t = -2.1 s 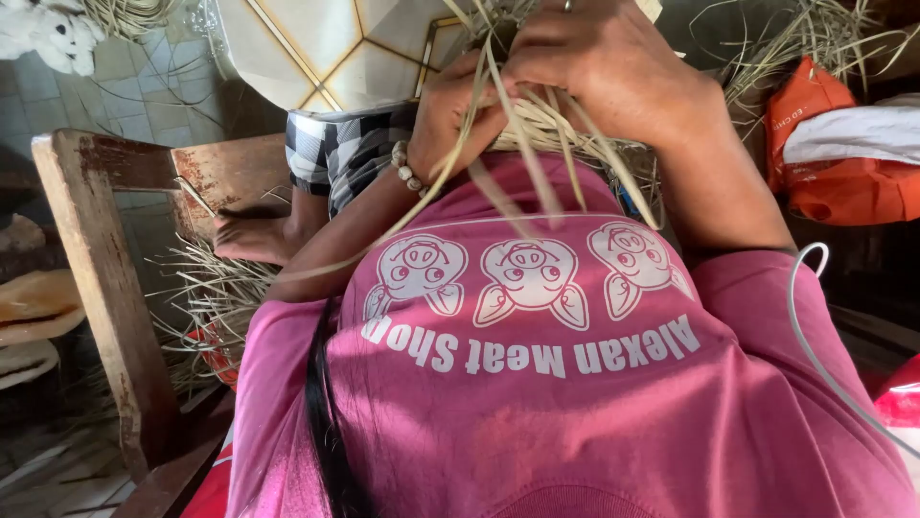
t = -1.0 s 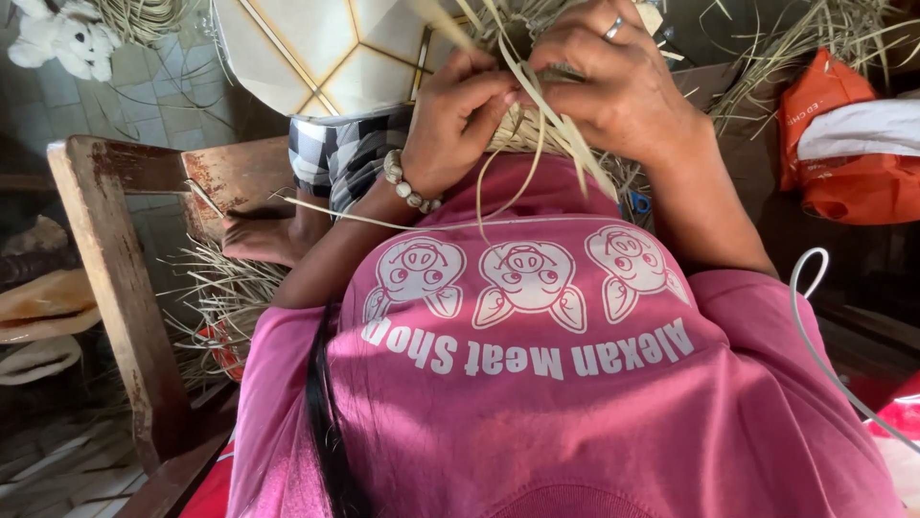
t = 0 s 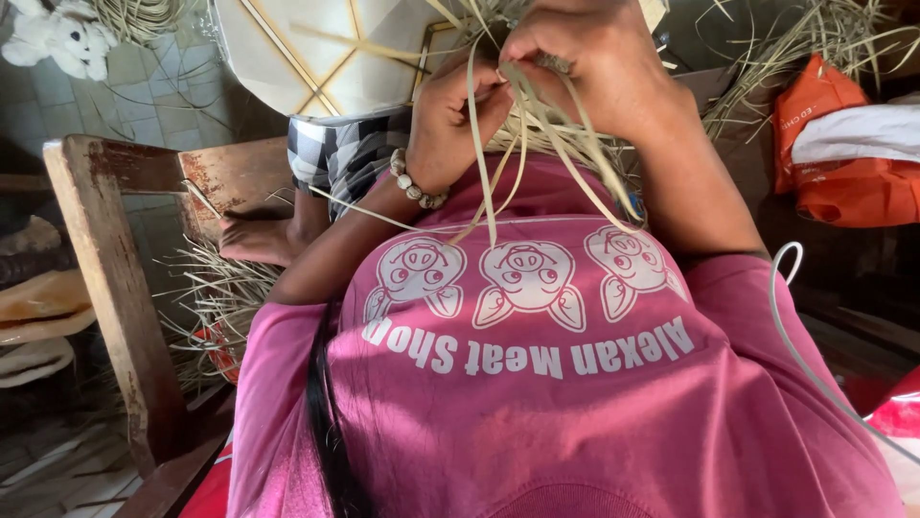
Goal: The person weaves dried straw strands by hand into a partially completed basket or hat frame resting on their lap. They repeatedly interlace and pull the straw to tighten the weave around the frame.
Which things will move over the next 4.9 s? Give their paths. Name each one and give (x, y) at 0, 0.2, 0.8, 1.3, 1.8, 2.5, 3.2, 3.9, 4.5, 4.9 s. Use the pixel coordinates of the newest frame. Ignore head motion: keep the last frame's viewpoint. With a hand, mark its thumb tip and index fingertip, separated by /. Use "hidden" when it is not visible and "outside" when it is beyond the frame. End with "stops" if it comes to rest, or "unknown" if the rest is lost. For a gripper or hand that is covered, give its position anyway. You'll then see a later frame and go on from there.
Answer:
partially woven straw basket: (553, 89) (551, 86) (556, 89) (556, 92) (554, 91) (554, 85) (553, 81) (557, 57) (556, 59) (546, 66)
left hand: (511, 89)/(511, 90) (503, 84)/(505, 84) (514, 81)/(518, 83) (514, 85)/(512, 73) (519, 93)/(522, 94) (507, 79)/(513, 81) (507, 70)/(504, 83) (489, 24)/(474, 49) (496, 38)/(494, 53) unknown
right hand: (507, 53)/(516, 64) (512, 91)/(525, 91) (526, 80)/(526, 73) (501, 68)/(507, 64) (514, 68)/(515, 66) (538, 96)/(532, 107) unknown

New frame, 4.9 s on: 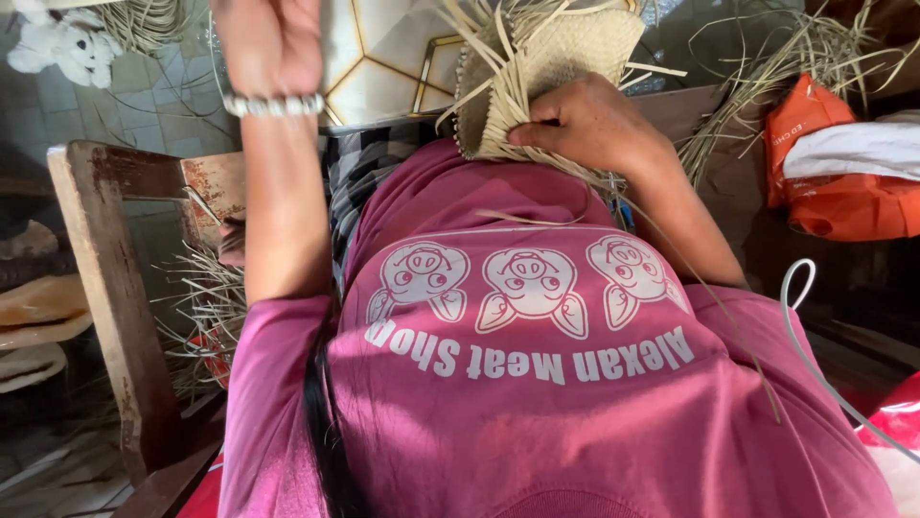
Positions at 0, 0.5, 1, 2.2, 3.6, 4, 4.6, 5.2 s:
right hand: (510, 135)/(567, 134) (498, 138)/(531, 140) (478, 112)/(517, 120) (497, 127)/(535, 130) (492, 59)/(474, 30) (498, 86)/(498, 84) (500, 78)/(499, 80) (487, 55)/(494, 59)

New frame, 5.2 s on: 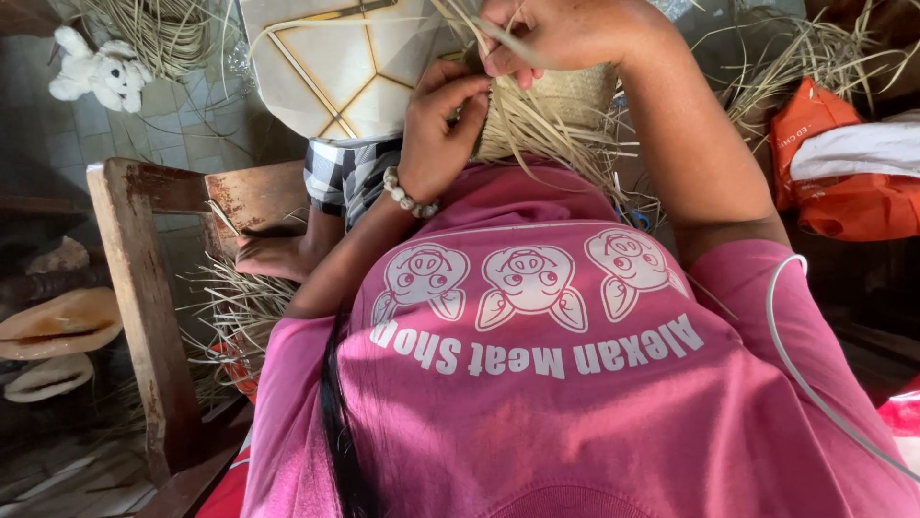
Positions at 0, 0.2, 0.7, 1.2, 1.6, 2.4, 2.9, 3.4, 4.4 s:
partially woven straw basket: (546, 101) (547, 98) (541, 99) (547, 98) (555, 83) (543, 80) (535, 79) (551, 84) (550, 92)
left hand: (483, 95)/(492, 84) (494, 82)/(495, 85) (488, 79)/(483, 70) (502, 89)/(501, 74) (488, 85)/(490, 87) outside/(451, 28) outside/(339, 13) (502, 64)/(480, 91) (503, 86)/(509, 57)
right hand: (491, 70)/(497, 73) (491, 61)/(491, 67) (507, 50)/(514, 53) (493, 60)/(501, 75) (507, 130)/(502, 121) (481, 138)/(481, 136) (480, 176)/(481, 138) (488, 144)/(502, 146) (530, 65)/(509, 52)

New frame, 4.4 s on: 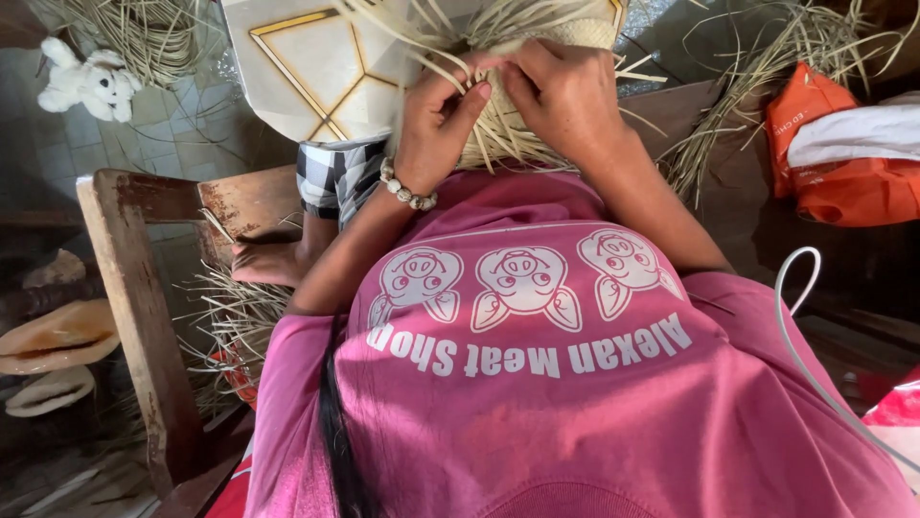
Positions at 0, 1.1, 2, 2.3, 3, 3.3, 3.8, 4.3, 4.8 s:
partially woven straw basket: (535, 89) (534, 94) (547, 83) (545, 75) (544, 97) (539, 97) (515, 98) (518, 103) (510, 98)
left hand: (487, 85)/(491, 55) (497, 71)/(514, 42) (499, 46)/(500, 22) (457, 46)/(455, 21) (498, 85)/(472, 88) (468, 85)/(467, 81) (353, 56)/(374, 56) (472, 59)/(462, 67) (370, 33)/(370, 40)
right hand: (514, 62)/(491, 50) (516, 57)/(514, 73) (428, 203)/(427, 211) (447, 147)/(444, 148) (498, 71)/(491, 68) (501, 72)/(496, 69) (508, 67)/(505, 72) (500, 63)/(493, 68) (501, 65)/(498, 69)

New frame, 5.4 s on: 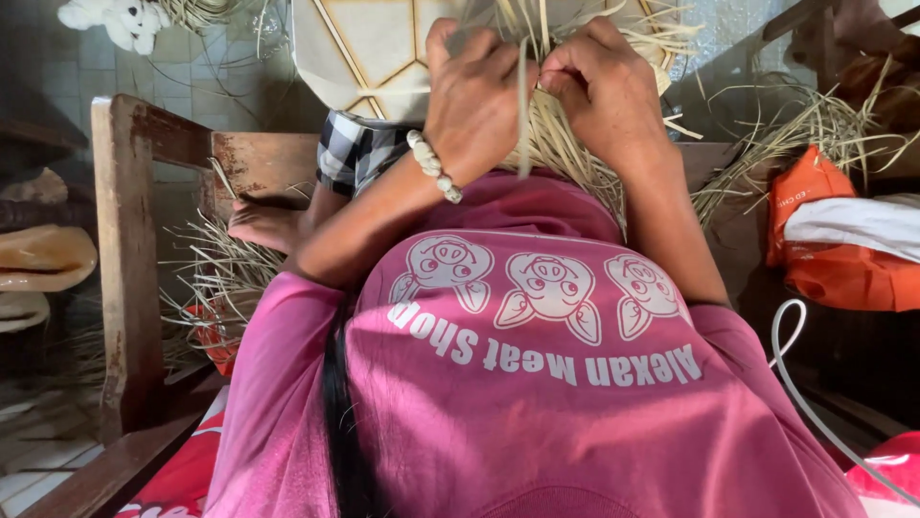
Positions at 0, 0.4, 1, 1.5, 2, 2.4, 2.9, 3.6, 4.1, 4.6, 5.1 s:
partially woven straw basket: (575, 108) (569, 111) (591, 113) (593, 109) (597, 106) (599, 113) (600, 115) (599, 119) (604, 116) (602, 117) (603, 101)
left hand: (528, 71)/(525, 79) (394, 42)/(417, 46) (536, 90)/(531, 111) (542, 109)/(537, 114) (535, 101)/(531, 113) (554, 108)/(543, 124) (553, 122)/(541, 137) (551, 129)/(539, 143) (552, 137)/(534, 150) (546, 136)/(535, 149) (539, 115)/(530, 137)
right hand: (550, 75)/(550, 73) (571, 77)/(563, 80) (549, 95)/(558, 82) (563, 115)/(569, 129) (536, 157)/(552, 166) (581, 94)/(596, 102) (551, 84)/(551, 99) (554, 94)/(572, 92) (554, 97)/(560, 102) (555, 105)/(551, 119) (558, 145)/(564, 146)

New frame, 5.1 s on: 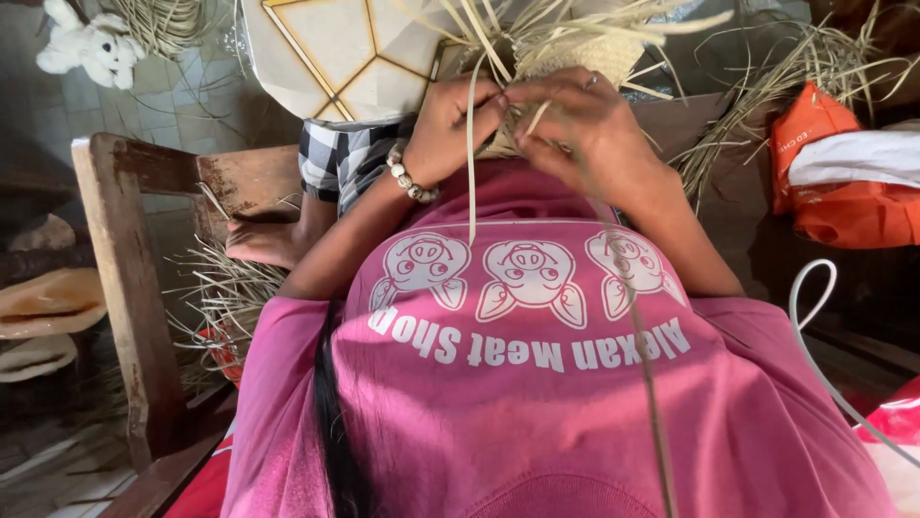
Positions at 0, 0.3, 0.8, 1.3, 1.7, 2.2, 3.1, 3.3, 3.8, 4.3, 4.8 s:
left hand: (503, 101)/(497, 126) (507, 91)/(495, 110) (506, 92)/(507, 100) (506, 93)/(514, 91) (513, 98)/(513, 107) (521, 96)/(517, 107) (509, 94)/(516, 102) (511, 100)/(512, 103) (494, 89)/(499, 84) (495, 88)/(479, 106) (505, 83)/(499, 102)
right hand: (522, 132)/(528, 133) (568, 116)/(560, 123) (557, 93)/(570, 93) (554, 109)/(539, 102) (541, 131)/(545, 133) (569, 116)/(573, 103) (540, 157)/(524, 155) (529, 149)/(518, 146) (528, 169)/(513, 151) (531, 170)/(525, 161) (569, 137)/(561, 143)

